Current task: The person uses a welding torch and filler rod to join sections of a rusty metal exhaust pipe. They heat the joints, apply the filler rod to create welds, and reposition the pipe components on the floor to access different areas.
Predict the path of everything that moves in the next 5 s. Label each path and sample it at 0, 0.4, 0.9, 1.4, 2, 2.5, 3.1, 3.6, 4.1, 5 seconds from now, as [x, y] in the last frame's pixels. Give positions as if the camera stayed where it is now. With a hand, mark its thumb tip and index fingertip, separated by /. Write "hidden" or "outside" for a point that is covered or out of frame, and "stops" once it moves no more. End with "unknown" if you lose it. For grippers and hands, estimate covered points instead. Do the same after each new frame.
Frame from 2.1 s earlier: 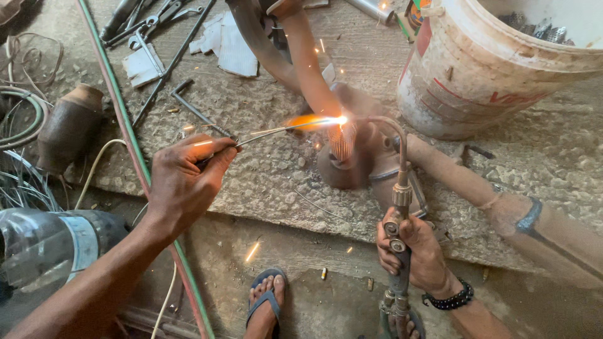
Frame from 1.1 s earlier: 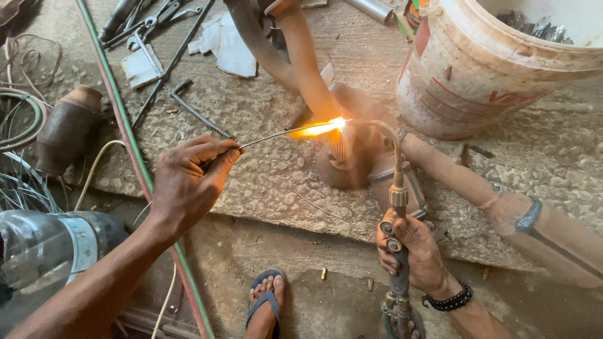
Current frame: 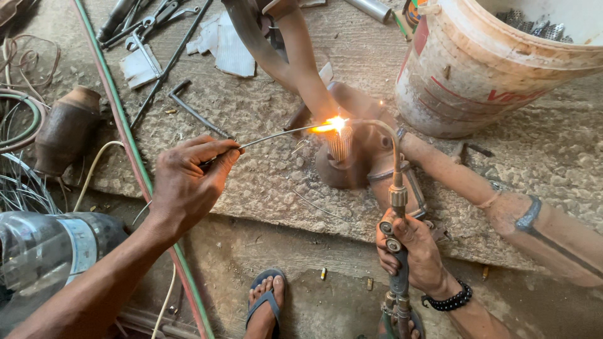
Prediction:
thin filler wire: [243, 146] [241, 142] [245, 137] [247, 139] [249, 139] [250, 140] [254, 140] stops
left hand: [238, 152]/[242, 148] [233, 148]/[241, 141] [240, 143]/[245, 139] [243, 144]/[247, 142] [244, 144]/[247, 140] [244, 145]/[248, 143] [249, 145]/[254, 142] stops

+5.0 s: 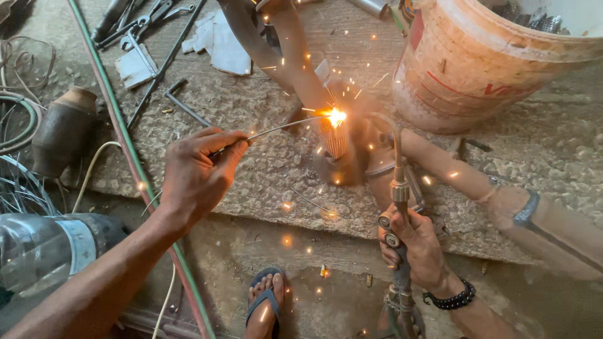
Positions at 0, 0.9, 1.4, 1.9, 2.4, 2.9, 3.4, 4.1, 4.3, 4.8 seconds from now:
gas welding torch: [399, 212] [394, 206] [391, 204] [392, 203] [392, 199] [392, 197] [397, 201] [391, 209] stops
thin filler wire: [251, 137] [246, 132] [247, 133] [247, 132] [246, 130] [242, 129] [238, 132] [235, 137] stops
left hand: [244, 144]/[250, 138] [240, 135]/[245, 133] [242, 136]/[248, 136] [242, 136]/[246, 135] [241, 135]/[247, 134] [235, 134]/[241, 131] [234, 138]/[237, 136] stops
right hand: [395, 218]/[389, 225] [391, 212]/[382, 217] [386, 210]/[377, 215] [387, 209]/[377, 214] [388, 205]/[377, 210] [386, 194]/[377, 209] [392, 210]/[383, 214] [385, 215]/[380, 223] [386, 215]/[375, 218] [384, 214]/[376, 217]

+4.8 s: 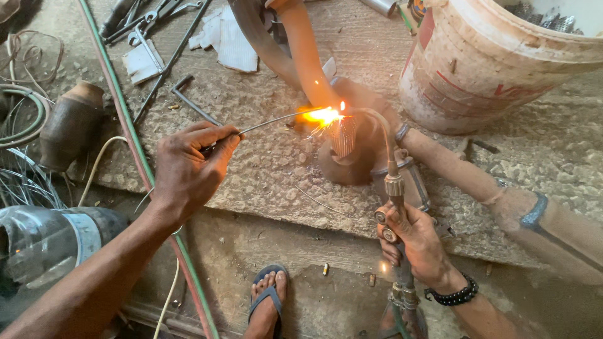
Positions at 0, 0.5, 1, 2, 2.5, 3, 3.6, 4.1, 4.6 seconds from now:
gas welding torch: [395, 207] [405, 215] [409, 222] [405, 218] [403, 216] [405, 212] [548, 233] [520, 246] [389, 197]
thin filler wire: [242, 132] [244, 134] [251, 139] [250, 139] [249, 138] [245, 135] [200, 182] stops
left hand: [238, 136]/[241, 133] [236, 140]/[240, 136] [241, 146]/[247, 142] [242, 145]/[245, 139] [243, 144]/[247, 138] [239, 141]/[242, 134] [212, 126]/[195, 99] [318, 156]/[292, 140] [235, 230]/[228, 232]
right hand: [390, 213]/[382, 217] [400, 223]/[392, 228] [402, 228]/[395, 232] [399, 226]/[392, 231] [398, 221]/[392, 230] [399, 219]/[390, 221] [546, 240]/[515, 243] [506, 251]/[491, 257] [376, 209]/[379, 214]

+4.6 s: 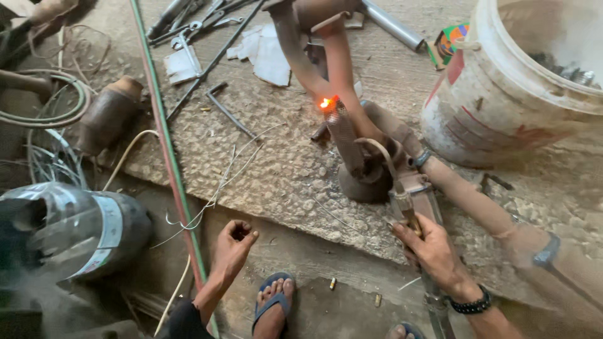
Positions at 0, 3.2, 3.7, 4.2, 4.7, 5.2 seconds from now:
gas welding torch: [410, 218] hidden hidden [500, 268] stops
rusty exhaust canister: [110, 116] [103, 99] [105, 94] [165, 67] [421, 129] [501, 144]
left hand: [255, 233]/[249, 234] [123, 118]/[96, 90] [126, 112]/[96, 88] [170, 99]/[170, 61] [378, 177]/[418, 103] [436, 167]/[516, 126]

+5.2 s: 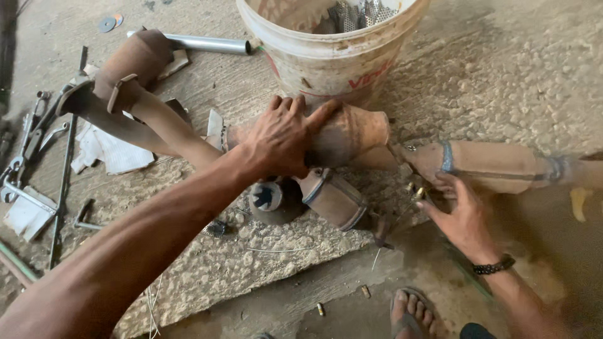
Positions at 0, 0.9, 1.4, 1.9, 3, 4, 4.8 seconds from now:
gas welding torch: [422, 191] [433, 192] [492, 213] [506, 197] [520, 199] hidden [190, 251]
rusty exhaust canister: [325, 135] [321, 129] [319, 132] [315, 133] [317, 133] [309, 132] [309, 132]
left hand: [305, 173]/[336, 99] [307, 170]/[338, 96] [307, 170]/[339, 100] [307, 168]/[342, 101] [309, 164]/[342, 98] [89, 179]/[63, 127] [103, 334]/[99, 325]
right hand: [422, 204]/[437, 177] [431, 214]/[440, 196] [492, 244]/[500, 221] [498, 223]/[510, 199] [508, 225]/[503, 217] unknown

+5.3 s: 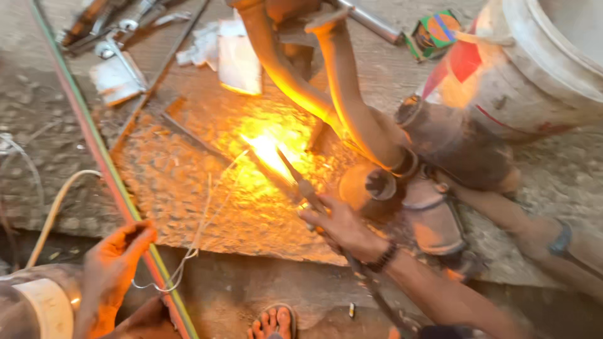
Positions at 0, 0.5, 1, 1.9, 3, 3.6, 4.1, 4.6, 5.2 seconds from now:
gas welding torch: [318, 207] [455, 260] [454, 273] [446, 272] [439, 235] [438, 222] stops
thin filler wire: [200, 226] [200, 226] [212, 189] [207, 180] [244, 161] [339, 143] [345, 147] [348, 146] [351, 147]
left hand: [149, 235]/[147, 224] [179, 221]/[179, 211] [214, 200]/[204, 191] [204, 192]/[205, 188] [238, 175]/[238, 161] [327, 145]/[333, 141] [336, 148]/[342, 145] stops
right hand: [302, 211]/[298, 206] [443, 272]/[438, 252] [444, 284]/[445, 266] [435, 283]/[436, 255] [433, 245]/[442, 221] [429, 226]/[434, 214] [432, 227]/[437, 214] stops

